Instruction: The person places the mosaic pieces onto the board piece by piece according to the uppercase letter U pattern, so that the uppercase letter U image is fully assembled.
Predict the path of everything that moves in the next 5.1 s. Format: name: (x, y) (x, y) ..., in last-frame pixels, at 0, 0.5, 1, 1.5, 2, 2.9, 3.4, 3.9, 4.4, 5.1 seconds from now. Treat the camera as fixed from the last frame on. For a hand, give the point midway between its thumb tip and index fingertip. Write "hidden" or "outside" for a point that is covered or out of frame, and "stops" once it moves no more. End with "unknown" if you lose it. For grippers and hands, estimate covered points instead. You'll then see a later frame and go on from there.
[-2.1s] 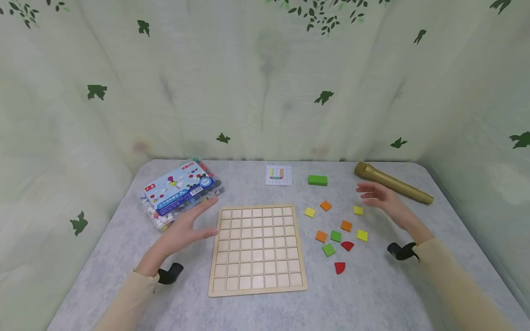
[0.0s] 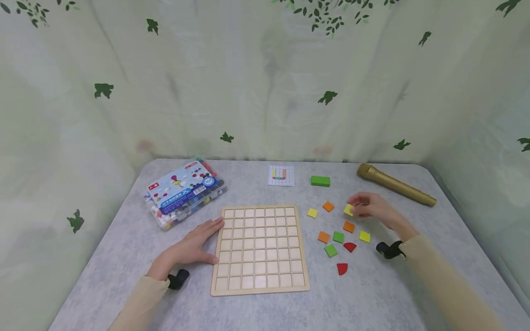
yellow square tile: (349, 210) (308, 213) (267, 216) (245, 218) (237, 222) stops
right hand: (340, 206) (299, 211) (258, 213) (237, 216) (230, 219) (234, 216) (262, 204) (299, 197) (308, 203) (304, 212)

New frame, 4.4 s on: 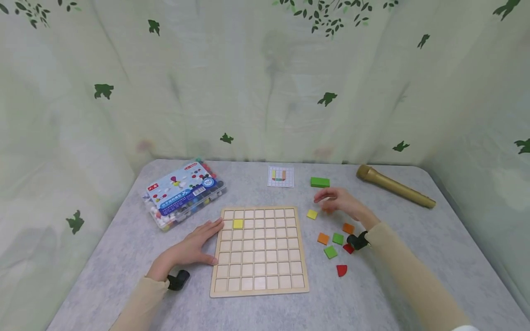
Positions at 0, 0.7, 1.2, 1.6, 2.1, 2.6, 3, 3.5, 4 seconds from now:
yellow square tile: (311, 214) (312, 214) (310, 214) (311, 215) (300, 209) (282, 212) (263, 216) (245, 225) (237, 232)
right hand: (309, 202) (305, 212) (302, 214) (303, 213) (292, 207) (273, 209) (255, 213) (237, 222) (230, 228)

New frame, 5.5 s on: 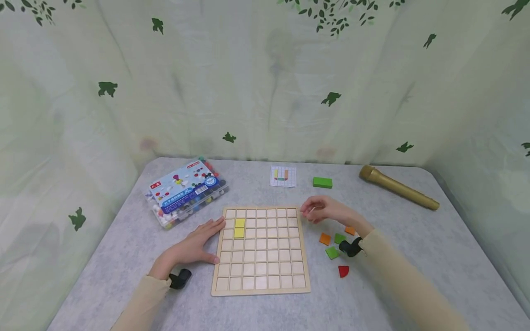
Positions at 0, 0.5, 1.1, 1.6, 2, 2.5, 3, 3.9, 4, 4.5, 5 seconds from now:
yellow square tile: (367, 238) (367, 238) (367, 238) (367, 239) (366, 239) (366, 240) (352, 230) (300, 220) (293, 221) (263, 224) (243, 234)
right hand: (296, 214) (337, 214) (356, 223) (359, 233) (356, 237) (357, 237) (344, 226) (293, 218) (286, 218) (257, 222) (237, 232)

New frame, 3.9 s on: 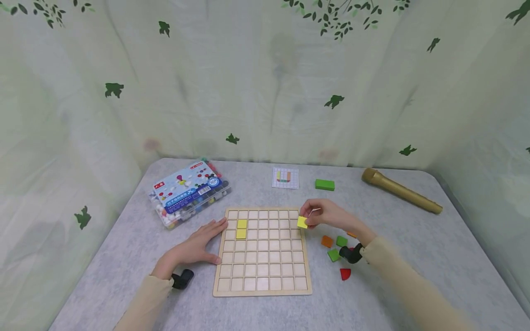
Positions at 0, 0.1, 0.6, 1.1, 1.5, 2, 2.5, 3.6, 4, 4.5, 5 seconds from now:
yellow square tile: (302, 222) (296, 222) (265, 225) (246, 235) (241, 243) stops
right hand: (295, 219) (288, 219) (259, 223) (239, 232) (234, 239) (234, 242) (238, 237) (321, 228) (340, 236) (344, 247) (344, 250)

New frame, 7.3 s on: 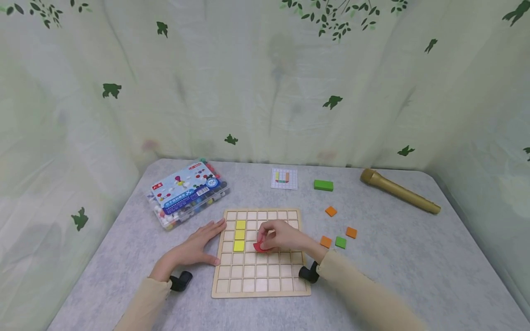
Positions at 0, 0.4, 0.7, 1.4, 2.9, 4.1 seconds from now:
red quarter-circle tile: (259, 247) (244, 253) (238, 256) stops
right hand: (253, 245) (237, 250) (232, 254) (232, 255) (297, 234) (327, 250)

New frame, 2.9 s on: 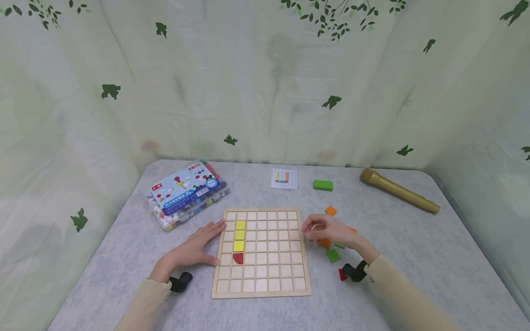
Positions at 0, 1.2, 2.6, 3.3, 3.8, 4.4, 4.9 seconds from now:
green square tile: (333, 256) (333, 256) (302, 249) (257, 254) (250, 258) stops
right hand: (297, 234) (327, 250) (295, 246) (251, 251) (243, 253) (246, 254) (238, 258)

